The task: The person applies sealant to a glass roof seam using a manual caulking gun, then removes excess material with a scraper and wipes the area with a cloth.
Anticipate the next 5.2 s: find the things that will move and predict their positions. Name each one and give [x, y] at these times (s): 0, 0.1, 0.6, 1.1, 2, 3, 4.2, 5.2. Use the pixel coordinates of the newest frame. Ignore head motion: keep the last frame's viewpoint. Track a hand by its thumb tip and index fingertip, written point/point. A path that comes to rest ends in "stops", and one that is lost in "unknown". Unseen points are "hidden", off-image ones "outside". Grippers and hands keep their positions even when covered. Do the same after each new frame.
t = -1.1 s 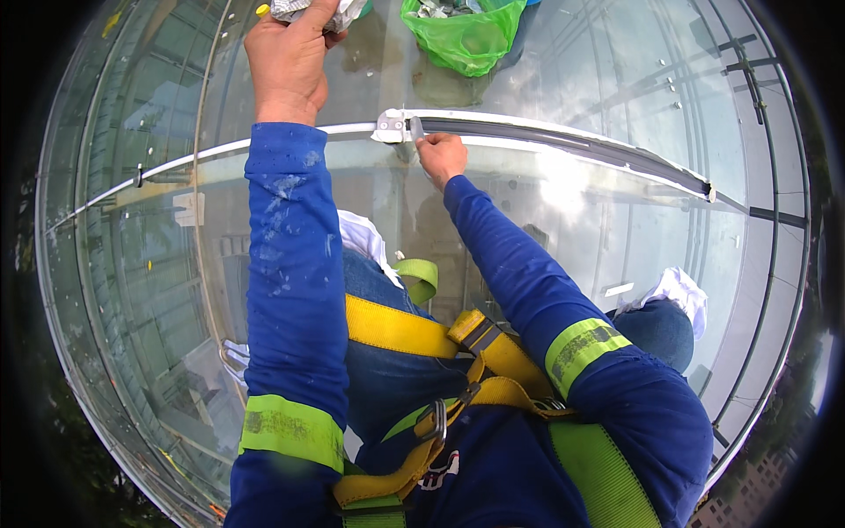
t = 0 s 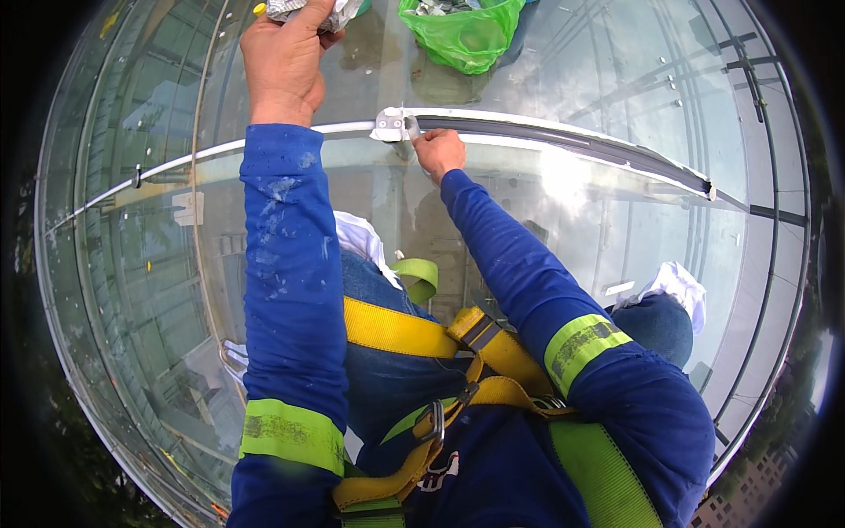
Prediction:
small translucent plastic scraper: [413, 128] [414, 128] [415, 128] [420, 127] [418, 128] [453, 128] [515, 134] [576, 146]
crumpled newspaper wad: [317, 11] [317, 10] [316, 10] [322, 8] [324, 8] outside [467, 8] [472, 11]
left hand: outside outside outside outside outside outside [480, 9]/[473, 2] [481, 15]/[474, 5]
right hand: [418, 140]/[422, 139] [419, 140]/[423, 138] [423, 139]/[425, 135] [427, 136]/[430, 134] [422, 136]/[430, 133] [461, 137]/[469, 134] [523, 145]/[532, 144] [579, 156]/[590, 162]

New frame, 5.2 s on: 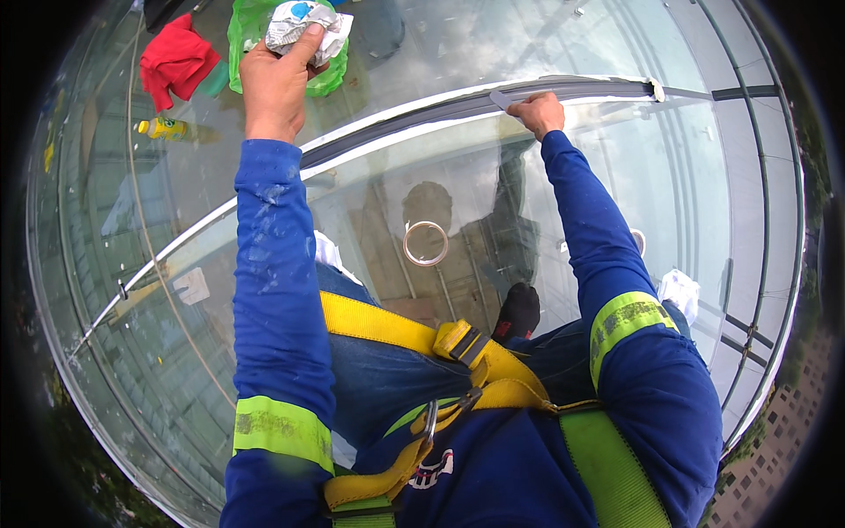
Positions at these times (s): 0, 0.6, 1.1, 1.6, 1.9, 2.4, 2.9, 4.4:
small translucent plastic scraper: [502, 100] [523, 100] [541, 98] [567, 96] [580, 96] [605, 95] [623, 95] [637, 95]
crumpled newspaper wad: [309, 29] [489, 146] [518, 188] [514, 195] [511, 198] stops
left hand: [317, 28]/[311, 20] [489, 157]/[483, 146] [517, 201]/[508, 184] [511, 205]/[505, 186] [508, 206]/[502, 190] stops
right hand: [508, 109]/[523, 110] [529, 108]/[542, 110] [549, 106]/[560, 109] [575, 105]/[584, 107] [588, 105]/[596, 107] [613, 105]/[618, 108] [629, 103]/[634, 107] [641, 104]/[642, 107]

